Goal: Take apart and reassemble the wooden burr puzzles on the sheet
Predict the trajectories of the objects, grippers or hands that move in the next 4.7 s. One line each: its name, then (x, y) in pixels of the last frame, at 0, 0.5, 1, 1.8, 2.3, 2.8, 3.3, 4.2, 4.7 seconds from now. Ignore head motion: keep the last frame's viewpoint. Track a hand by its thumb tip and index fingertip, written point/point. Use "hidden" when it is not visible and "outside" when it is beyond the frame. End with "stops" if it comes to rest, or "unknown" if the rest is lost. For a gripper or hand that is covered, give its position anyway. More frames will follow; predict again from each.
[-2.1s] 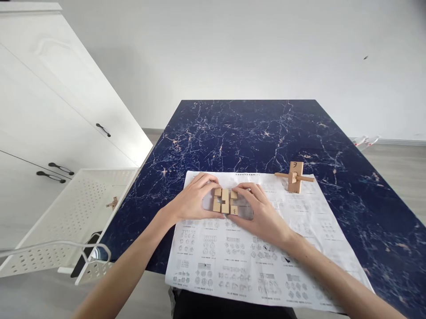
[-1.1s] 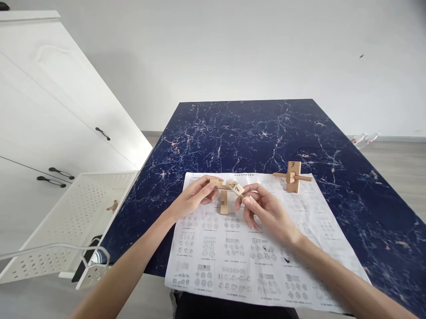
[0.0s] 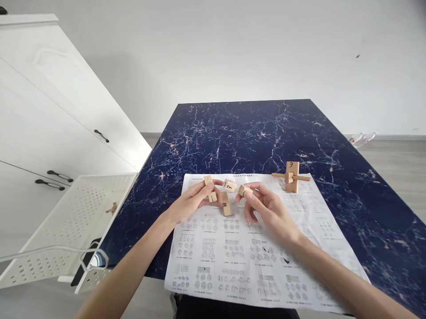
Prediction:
notched wooden block marked 1: (210, 189) (223, 186) (228, 192) (231, 202) (229, 211) (231, 215) (229, 210) (215, 188) (215, 189)
notched wooden block marked 3: (236, 189) (231, 196) (230, 199) (231, 204) (230, 206) (229, 206) (229, 202) (213, 184) (214, 184)
notched wooden block marked 2: (226, 206) (226, 206) (226, 206) hidden hidden hidden hidden (230, 196) (236, 195)
left hand: (216, 183)/(225, 192) (228, 198)/(234, 190) (235, 211)/(233, 184) (238, 221)/(237, 190) (230, 205)/(238, 198) (241, 236)/(242, 199) (239, 230)/(238, 197) (226, 198)/(220, 178) (226, 198)/(221, 179)
right hand: (245, 191)/(241, 193) (239, 198)/(237, 197) (236, 202)/(237, 199) (241, 202)/(240, 205) (238, 201)/(242, 212) (237, 197)/(247, 213) (240, 194)/(247, 215) (237, 197)/(231, 202) (239, 201)/(229, 193)

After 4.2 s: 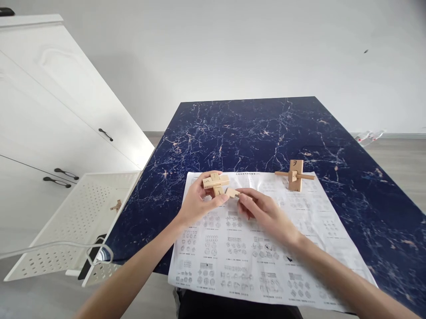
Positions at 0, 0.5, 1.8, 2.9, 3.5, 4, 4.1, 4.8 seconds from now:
notched wooden block marked 1: (217, 185) (218, 186) (228, 197) (231, 200) (233, 200) (231, 206) (231, 206) (253, 175)
notched wooden block marked 3: (216, 182) (216, 182) (222, 190) (229, 195) (233, 202) (230, 200) (230, 201) (254, 176)
notched wooden block marked 2: (232, 193) (238, 193) (235, 194) (240, 199) (235, 209) (233, 207) (234, 207) (254, 177)
left hand: (229, 195)/(222, 176) (229, 196)/(223, 177) (240, 213)/(232, 183) (241, 217)/(236, 186) (239, 222)/(240, 189) (241, 225)/(239, 191) (241, 226)/(240, 192) (233, 201)/(221, 166)
right hand: (240, 194)/(233, 199) (242, 198)/(231, 190) (239, 202)/(234, 192) (240, 199)/(237, 190) (233, 214)/(235, 195) (240, 204)/(236, 197) (239, 203)/(236, 201) (258, 177)/(251, 188)

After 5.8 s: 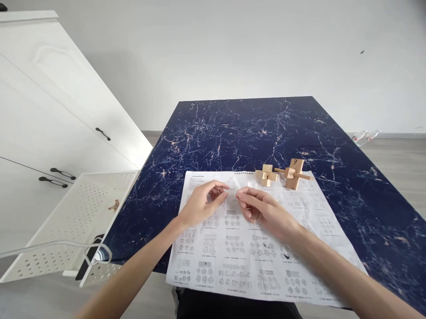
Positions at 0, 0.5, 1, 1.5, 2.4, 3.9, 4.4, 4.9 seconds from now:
flat slotted wooden slat marked 3: (294, 174) (294, 174) (294, 174) (294, 174) (294, 174) hidden (231, 208) (227, 200)
flat wooden slat with side notch: (302, 175) (302, 175) (302, 175) (302, 175) (302, 175) hidden (229, 212) (228, 204)
flat slotted wooden slat: (291, 173) (291, 173) (291, 173) (291, 173) (291, 173) hidden (231, 211) (227, 199)
left hand: (229, 193)/(230, 190) (229, 193)/(230, 191) (229, 193)/(231, 192) (229, 193)/(231, 192) (228, 194)/(230, 193) (237, 218)/(231, 181) (238, 239)/(238, 193) (239, 225)/(230, 189)
right hand: (237, 192)/(242, 205) (237, 193)/(242, 204) (236, 193)/(243, 206) (237, 193)/(242, 206) (318, 161)/(309, 189) unknown

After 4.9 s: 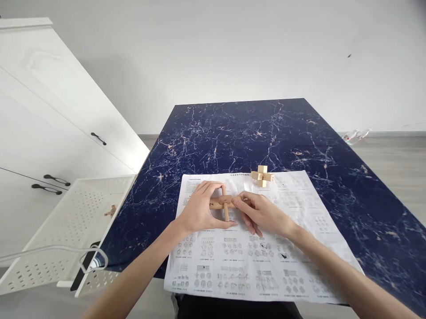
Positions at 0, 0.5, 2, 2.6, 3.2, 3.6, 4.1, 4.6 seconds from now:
flat slotted wooden slat marked 3: (224, 202) (224, 200) (250, 214) (223, 197) (223, 228) (235, 223) (233, 220) (225, 205)
flat wooden slat with side notch: (225, 206) (224, 203) (221, 206) (213, 188) (218, 209) (211, 213) (212, 205) (214, 207)
flat slotted wooden slat: (224, 201) (225, 197) (239, 211) (239, 211) (239, 211) (239, 211) (222, 216) (219, 205)
left hand: (236, 226)/(227, 191) (235, 223)/(226, 188) (233, 210)/(231, 209) (220, 186)/(228, 193) (215, 184)/(222, 200) (219, 190)/(210, 204) (226, 206)/(226, 195) (231, 213)/(229, 196)
right hand: (230, 200)/(237, 212) (233, 197)/(232, 197) (247, 189)/(254, 205) (230, 203)/(231, 194) (231, 233)/(227, 232) (231, 205)/(239, 218) (237, 197)/(239, 195) (238, 195)/(239, 195)

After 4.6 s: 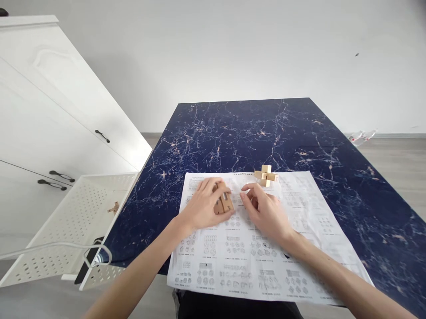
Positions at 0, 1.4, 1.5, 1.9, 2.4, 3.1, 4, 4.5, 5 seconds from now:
notched wooden block marked 1: (266, 176) (266, 176) (266, 176) (266, 176) (266, 176) (265, 174) (229, 202) (222, 194) (233, 194)
notched wooden block marked 3: (266, 176) (266, 176) (266, 176) (266, 176) (266, 176) (265, 175) (229, 201) (223, 193) (233, 194)
notched wooden block marked 2: (266, 177) (266, 177) (266, 177) (266, 177) (266, 177) (265, 175) (229, 201) (222, 194) (233, 194)
flat slotted wooden slat marked 3: (228, 204) (193, 177) stops
flat wooden slat with side notch: (217, 206) (181, 190) stops
flat slotted wooden slat: (222, 204) (187, 183) stops
left hand: (233, 212)/(232, 195) (223, 204)/(224, 213) (223, 204)/(224, 213) (222, 203)/(224, 213) (221, 203)/(223, 212) (220, 204)/(222, 214) (238, 222)/(232, 190) (231, 214)/(232, 183) (231, 206)/(239, 190)
right hand: (241, 194)/(242, 194) (238, 201)/(238, 207) (238, 201)/(238, 207) (238, 201)/(238, 206) (239, 198)/(239, 200) (266, 175)/(273, 170) (238, 202)/(238, 207) (240, 201)/(236, 196) (232, 206)/(237, 208)

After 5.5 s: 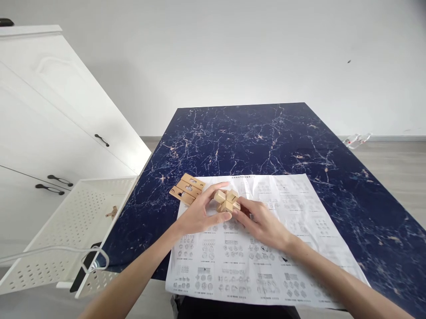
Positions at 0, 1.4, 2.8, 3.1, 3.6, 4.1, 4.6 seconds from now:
notched wooden block marked 1: (228, 201) (230, 199) (227, 200) (219, 184) (218, 184) (217, 188) (216, 186)
notched wooden block marked 3: (228, 201) (225, 205) (241, 211) (239, 193) (231, 188) (225, 188) (223, 187)
notched wooden block marked 2: (228, 201) (211, 182) (208, 185) stops
left hand: (231, 216)/(230, 184) (212, 187)/(217, 172) (228, 203)/(221, 208) (220, 194)/(212, 200) (228, 199)/(221, 185) (225, 199)/(224, 190) (228, 217)/(218, 225)
right hand: (231, 208)/(239, 220) (232, 207)/(245, 232) (234, 218)/(249, 227) (236, 201)/(253, 215) (234, 201)/(232, 193) (236, 206)/(224, 192) (242, 208)/(236, 214)

